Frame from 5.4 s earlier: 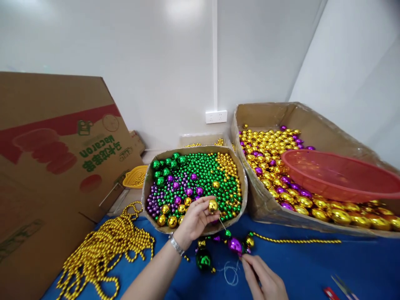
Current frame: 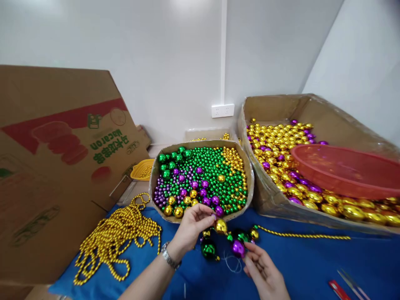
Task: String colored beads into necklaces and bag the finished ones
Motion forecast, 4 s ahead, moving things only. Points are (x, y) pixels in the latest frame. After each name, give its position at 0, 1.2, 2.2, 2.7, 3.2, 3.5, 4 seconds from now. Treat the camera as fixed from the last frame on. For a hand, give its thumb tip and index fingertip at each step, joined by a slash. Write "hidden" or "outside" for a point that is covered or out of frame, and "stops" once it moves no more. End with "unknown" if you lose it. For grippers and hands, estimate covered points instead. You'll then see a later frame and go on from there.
long beading needle: (225, 232) (340, 178) hidden hidden (225, 226) stops
large gold bead: (221, 227) hidden (208, 259) stops
large purple bead: (238, 247) hidden (190, 252) stops
large green bead: hidden hidden hidden (176, 175) (203, 197) (202, 199) (206, 202)
small purple bead: (214, 217) hidden (219, 262) stops
left hand: (214, 217)/(212, 213) (266, 293)/(273, 282) (195, 177)/(196, 175) (175, 170)/(175, 169) (195, 189)/(203, 189) (194, 189)/(205, 193) (196, 193)/(208, 197)
right hand: (247, 255)/(244, 244) (314, 237)/(298, 226) unknown

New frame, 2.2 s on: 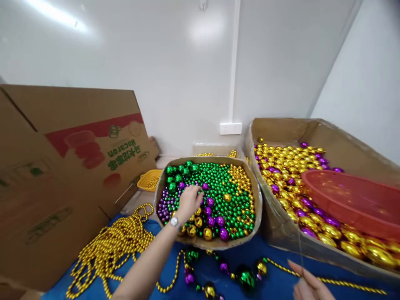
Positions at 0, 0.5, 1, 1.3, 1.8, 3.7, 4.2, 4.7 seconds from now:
multicolored bead necklace: (219, 271) (219, 271) (219, 271) (219, 271) (219, 271) (219, 271) (219, 271) (229, 279)
long beading needle: hidden hidden (230, 251) (228, 253) (228, 254) (244, 246) hidden hidden
large green bead: hidden (182, 189) (208, 216) (207, 218) (211, 222) (254, 265) (255, 286) outside
small gold bead: hidden hidden hidden hidden hidden (232, 224) (244, 263) (252, 291)
left hand: (201, 193)/(202, 191) (182, 184)/(182, 182) (201, 206)/(209, 206) (199, 206)/(210, 211) (202, 210)/(214, 216) (232, 223)/(234, 220) (248, 263)/(247, 259) (248, 261)/(250, 266)

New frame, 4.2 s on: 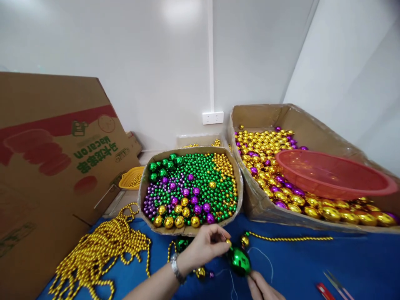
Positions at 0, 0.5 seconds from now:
multicolored bead necklace: (203, 265) (214, 261)
large green bead: (239, 260) (240, 280)
small gold bead: (228, 243) (237, 265)

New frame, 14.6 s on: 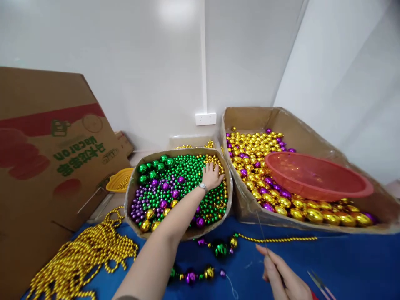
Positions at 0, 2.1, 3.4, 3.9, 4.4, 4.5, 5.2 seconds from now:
long beading needle: (261, 229) (241, 244) (234, 241) (218, 237) (204, 234) (205, 236) (213, 242)
large green bead: hidden hidden hidden hidden (181, 204) (185, 211) (190, 226)
left hand: (224, 176)/(219, 165) (222, 197)/(223, 192) (170, 188)/(171, 184) (167, 172)/(164, 163) (176, 200)/(181, 198) (181, 207)/(185, 199) (189, 228)/(196, 212)
right hand: (266, 264)/(257, 248) (250, 280)/(240, 262) (248, 279)/(238, 260) unknown

